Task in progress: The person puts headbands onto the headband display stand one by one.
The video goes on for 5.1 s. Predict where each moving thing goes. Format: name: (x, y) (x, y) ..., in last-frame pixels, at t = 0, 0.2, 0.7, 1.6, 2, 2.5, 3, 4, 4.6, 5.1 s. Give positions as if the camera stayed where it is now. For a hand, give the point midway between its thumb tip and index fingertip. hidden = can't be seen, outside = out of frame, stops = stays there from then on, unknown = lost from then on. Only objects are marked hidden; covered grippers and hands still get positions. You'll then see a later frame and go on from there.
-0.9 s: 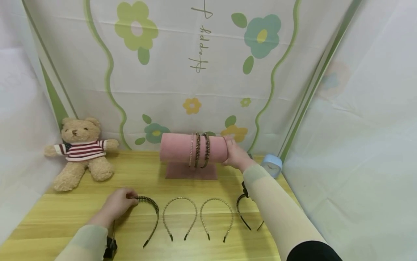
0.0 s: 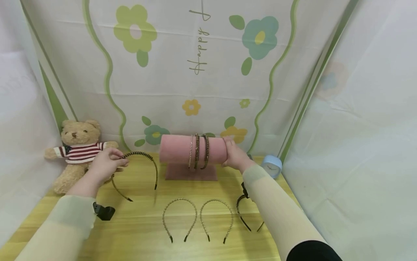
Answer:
dark beaded headband: (135, 173) (131, 165) (139, 162) (152, 149) (163, 148) (167, 148) (173, 143) (173, 150) (175, 150) (184, 151)
left hand: (123, 158) (124, 151) (134, 152) (150, 138) (161, 136) (169, 133) (174, 139) (172, 140) (176, 144) (185, 145)

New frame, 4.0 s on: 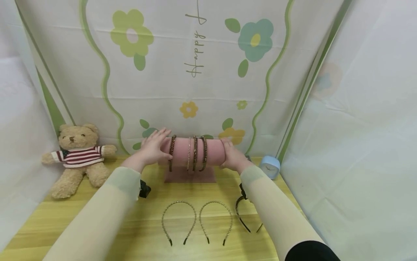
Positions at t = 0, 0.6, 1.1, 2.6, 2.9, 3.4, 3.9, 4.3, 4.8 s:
dark beaded headband: (171, 152) (173, 153) (182, 153) stops
thin pale beaded headband: (179, 220) (179, 220) (179, 220) (179, 220) (178, 220) (179, 221) (174, 219) (164, 214) (162, 198)
left hand: (170, 142) (174, 146) (183, 147) (169, 201) (172, 206) (171, 206) (169, 201) (165, 191) (165, 191)

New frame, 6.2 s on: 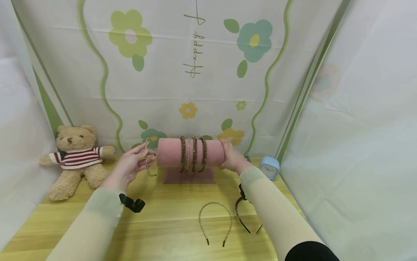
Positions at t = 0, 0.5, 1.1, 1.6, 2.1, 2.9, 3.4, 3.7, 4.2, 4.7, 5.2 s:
thin pale beaded headband: (149, 157) (157, 152) (164, 151) (165, 151) (167, 153) (173, 154) (178, 154) stops
left hand: (145, 146) (155, 140) (166, 142) (165, 139) (166, 151) (177, 148) (180, 148) (179, 147) (179, 155) (198, 208) (202, 212)

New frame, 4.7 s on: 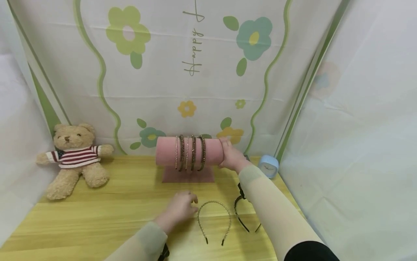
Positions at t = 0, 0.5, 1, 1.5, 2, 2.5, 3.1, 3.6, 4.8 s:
thin gold beaded headband: (214, 220) (215, 220) (203, 223) (193, 224) (187, 197) (179, 191) (140, 186) (144, 160) (162, 152)
left hand: (197, 208) (201, 212) (196, 206) (195, 202) (194, 193) (181, 183) (142, 168) (141, 144) (166, 136)

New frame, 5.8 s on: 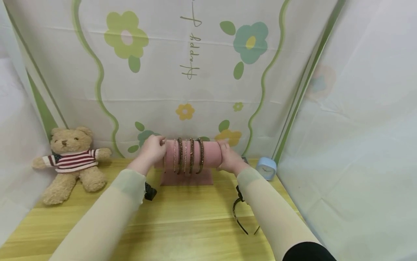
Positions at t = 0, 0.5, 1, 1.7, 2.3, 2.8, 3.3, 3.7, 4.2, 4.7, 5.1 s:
black rhinestone headband: (244, 215) (244, 215) (244, 215) (244, 215) (244, 215) (248, 213) (248, 209) (246, 190) (248, 188) (245, 162) (238, 154)
left hand: (164, 140) (166, 152) (171, 152) (159, 153) stops
right hand: (217, 155) (217, 155) (217, 155) (216, 155) (238, 168) (250, 199) (249, 195) (248, 177) (243, 173) (243, 151) (236, 141)

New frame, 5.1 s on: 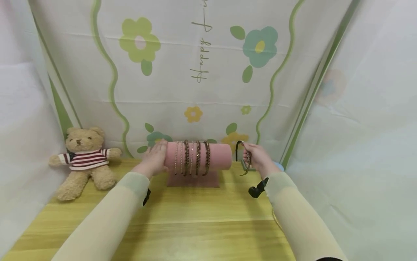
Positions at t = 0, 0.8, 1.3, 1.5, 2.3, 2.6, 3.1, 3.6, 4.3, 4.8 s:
black rhinestone headband: (244, 157) (233, 153) (227, 154) (223, 154) (217, 155) (218, 155) (215, 156) stops
right hand: (243, 144) (230, 139) (222, 140) (218, 141) (215, 142) (216, 141) (212, 155) (209, 154) (248, 157) (286, 202)

